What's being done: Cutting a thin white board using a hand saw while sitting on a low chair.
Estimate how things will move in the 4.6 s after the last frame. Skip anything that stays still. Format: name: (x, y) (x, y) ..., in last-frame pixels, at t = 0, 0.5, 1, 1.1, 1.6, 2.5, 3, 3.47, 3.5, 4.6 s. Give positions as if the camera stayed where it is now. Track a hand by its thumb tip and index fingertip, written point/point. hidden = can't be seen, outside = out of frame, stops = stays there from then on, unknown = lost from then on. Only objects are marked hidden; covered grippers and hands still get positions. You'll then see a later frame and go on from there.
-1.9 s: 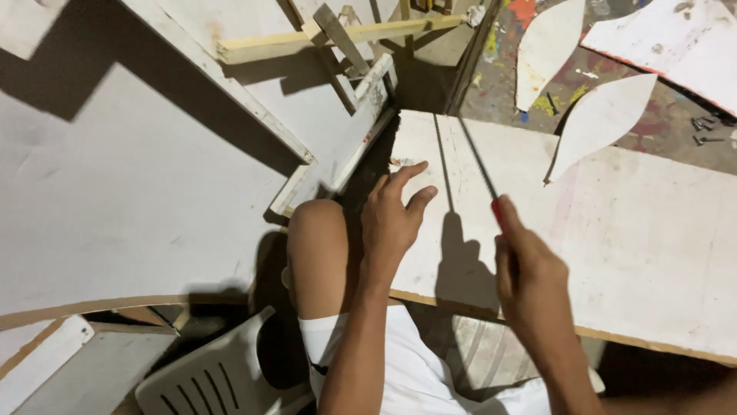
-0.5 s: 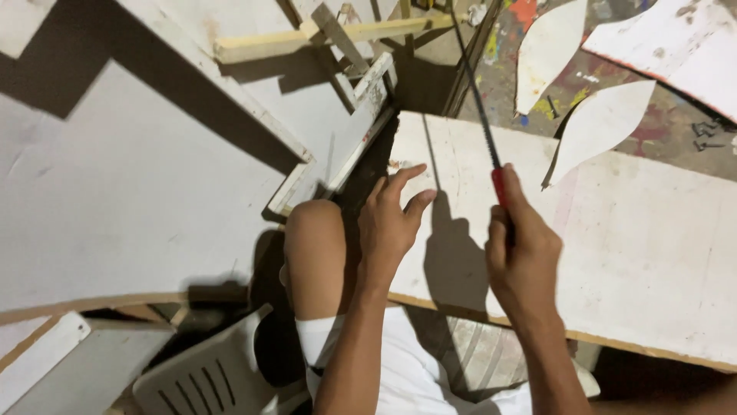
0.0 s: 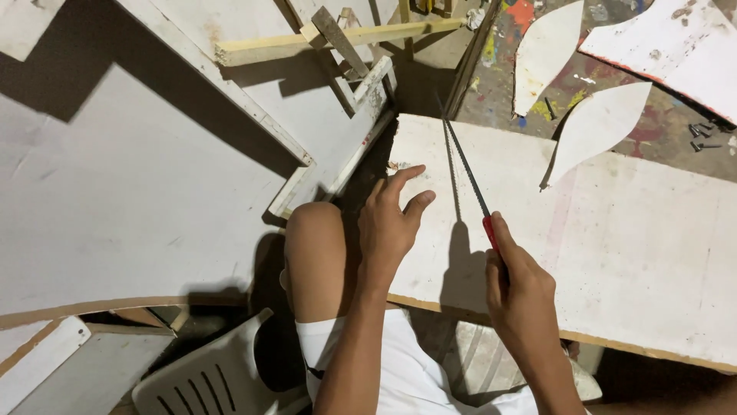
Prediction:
hand saw with red and black handle: (484, 210) (474, 188) (488, 207) (492, 215) (493, 215) (490, 188) (471, 208) (447, 150) (446, 150) (447, 157)
long thin white board: (575, 241) (559, 229) (566, 240) (567, 240) (567, 232) (580, 244) (564, 227) (561, 226) (563, 226) (554, 225)
left hand: (431, 188)/(423, 171) (431, 188)/(422, 170) (429, 189)/(423, 170) (431, 189)/(423, 170) (431, 182)/(423, 165) (431, 184)/(420, 165) (415, 178)/(406, 161) stops
right hand: (497, 263)/(498, 216) (484, 237)/(481, 192) (501, 254)/(501, 206) (503, 267)/(503, 218) (503, 269)/(503, 220) (496, 235)/(500, 190) (478, 262)/(478, 217) (456, 195)/(452, 161) (454, 195)/(452, 160) (454, 202)/(451, 164)

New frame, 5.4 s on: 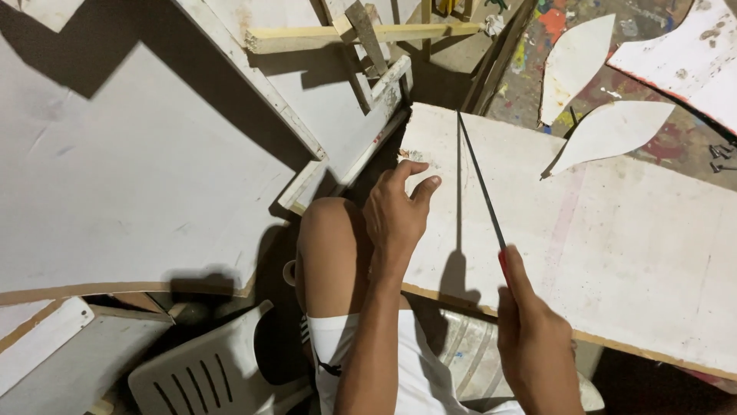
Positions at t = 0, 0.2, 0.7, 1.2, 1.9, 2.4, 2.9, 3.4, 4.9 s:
hand saw with red and black handle: (501, 241) (510, 248) (479, 177) (484, 193) (480, 155) (485, 165) (481, 147) (493, 145) (486, 155)
long thin white board: (582, 236) (581, 233) (580, 237) (576, 231) (580, 224) (576, 221) (579, 202) (586, 202) (577, 195)
left hand: (437, 178)/(426, 168) (438, 175)/(426, 175) (438, 173)/(427, 173) (436, 178)/(424, 176) (453, 235)/(462, 204) (448, 231)/(463, 182) (456, 178)/(415, 144) (458, 174)/(415, 143) (455, 175)/(409, 146)
right hand: (505, 297)/(509, 249) (511, 301)/(515, 254) (483, 223)/(483, 181) (487, 236)/(486, 196) (479, 195)/(482, 154) (484, 210)/(489, 167) (484, 190)/(486, 151) (491, 186)/(495, 148) (491, 198)/(495, 165)

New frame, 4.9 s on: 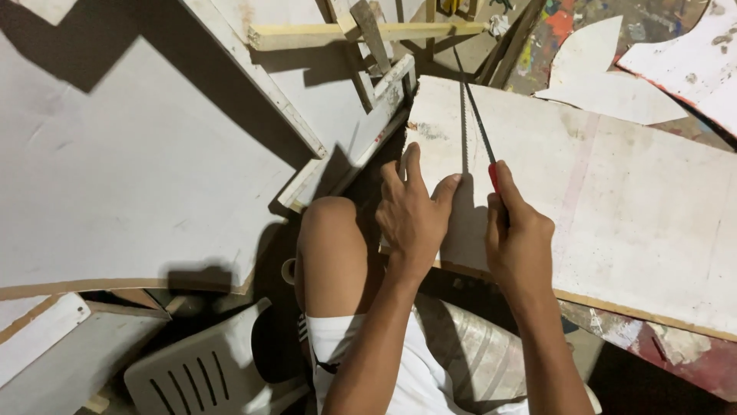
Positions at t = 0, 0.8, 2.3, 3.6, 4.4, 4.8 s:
hand saw with red and black handle: (491, 159) (529, 219) (544, 106) (506, 169) (529, 220) (522, 206)
long thin white board: (583, 202) (586, 200) (603, 216) (582, 195) (580, 191) (576, 189)
right hand: (495, 203)/(499, 169) (540, 274)/(539, 228) (548, 179)/(555, 120) (512, 216)/(509, 176) (543, 273)/(541, 227) (534, 256)/(526, 213)

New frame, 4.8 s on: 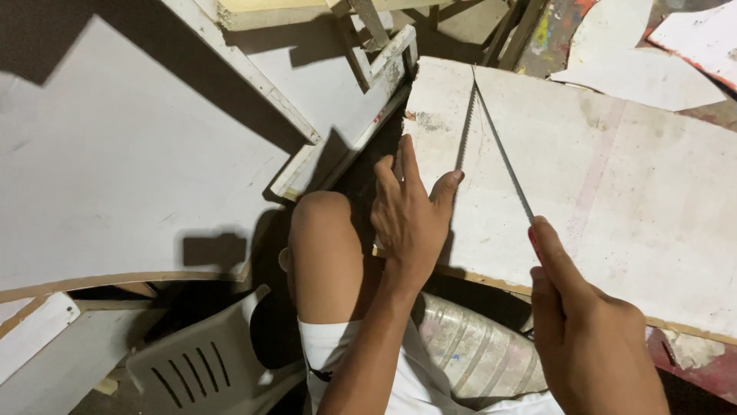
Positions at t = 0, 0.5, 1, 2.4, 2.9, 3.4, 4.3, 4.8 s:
hand saw with red and black handle: (530, 217) (537, 198) (509, 173) (503, 146) (498, 152) (504, 153) (491, 134) (518, 232)
long thin white board: (593, 197) (594, 192) (614, 213) (613, 227) (612, 227) (607, 216) (599, 203) (595, 202)
left hand: (456, 172)/(404, 138) (457, 174)/(404, 140) (463, 177)/(404, 145) (455, 177)/(406, 146) (455, 172)/(404, 149) (450, 102)/(413, 104) (432, 96)/(418, 119) (438, 93)/(393, 115)
right hand: (541, 276)/(534, 223) (554, 227)/(533, 183) (510, 228)/(512, 178) (502, 191)/(507, 147) (495, 200)/(503, 157) (514, 193)/(524, 151) (499, 176)/(501, 138) (527, 302)/(532, 243)

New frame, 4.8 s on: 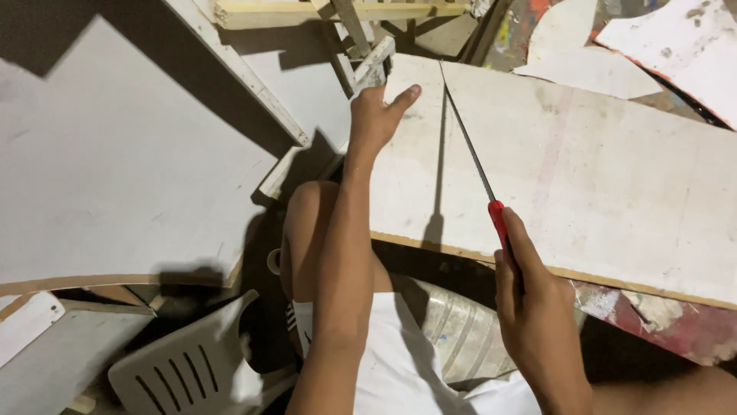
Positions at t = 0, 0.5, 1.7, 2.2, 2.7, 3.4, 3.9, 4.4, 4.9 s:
hand saw with red and black handle: (492, 197) (455, 112) (448, 117) (458, 120) (481, 191) (445, 114) (473, 176) (447, 128) (462, 154)
long thin white board: (560, 179) (562, 174) (554, 159) (558, 178) (546, 157) (549, 153) (544, 149) (542, 146) (548, 153)
left hand: (417, 86)/(377, 108) (419, 87)/(378, 110) (395, 75)/(387, 96) (424, 77)/(378, 99) (405, 74)/(367, 99) (405, 75)/(374, 98) (402, 72)/(362, 97) stops
right hand: (503, 258)/(504, 207) (464, 150)/(452, 122) (451, 157)/(451, 118) (463, 161)/(460, 124) (488, 252)/(492, 195) (455, 161)/(453, 123) (480, 235)/(479, 183) (452, 171)/(453, 134) (467, 192)/(466, 155)

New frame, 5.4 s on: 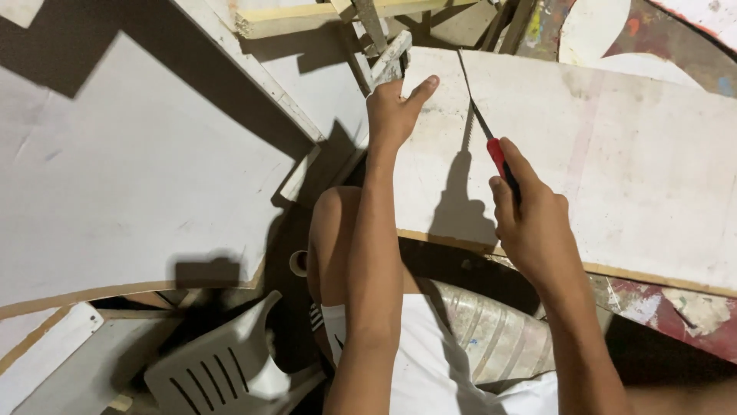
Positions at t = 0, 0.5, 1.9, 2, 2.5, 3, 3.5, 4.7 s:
hand saw with red and black handle: (491, 138) (503, 138) (495, 148) (496, 147) (496, 146) (498, 144) (501, 141) (507, 154)
long thin white board: (588, 165) (593, 158) (603, 159) (604, 158) (605, 157) (593, 155) (600, 159) (594, 164)
left hand: (434, 76)/(391, 103) (441, 72)/(396, 99) (415, 57)/(395, 78) (416, 57)/(396, 78) (418, 58)/(397, 78) (420, 89)/(404, 78) (468, 174)/(429, 123) (460, 147)/(426, 126)
right hand: (500, 180)/(498, 141) (515, 183)/(513, 145) (499, 194)/(505, 163) (500, 194)/(506, 163) (502, 193)/(505, 164) (510, 191)/(506, 159) (521, 182)/(514, 151) (515, 199)/(512, 159)

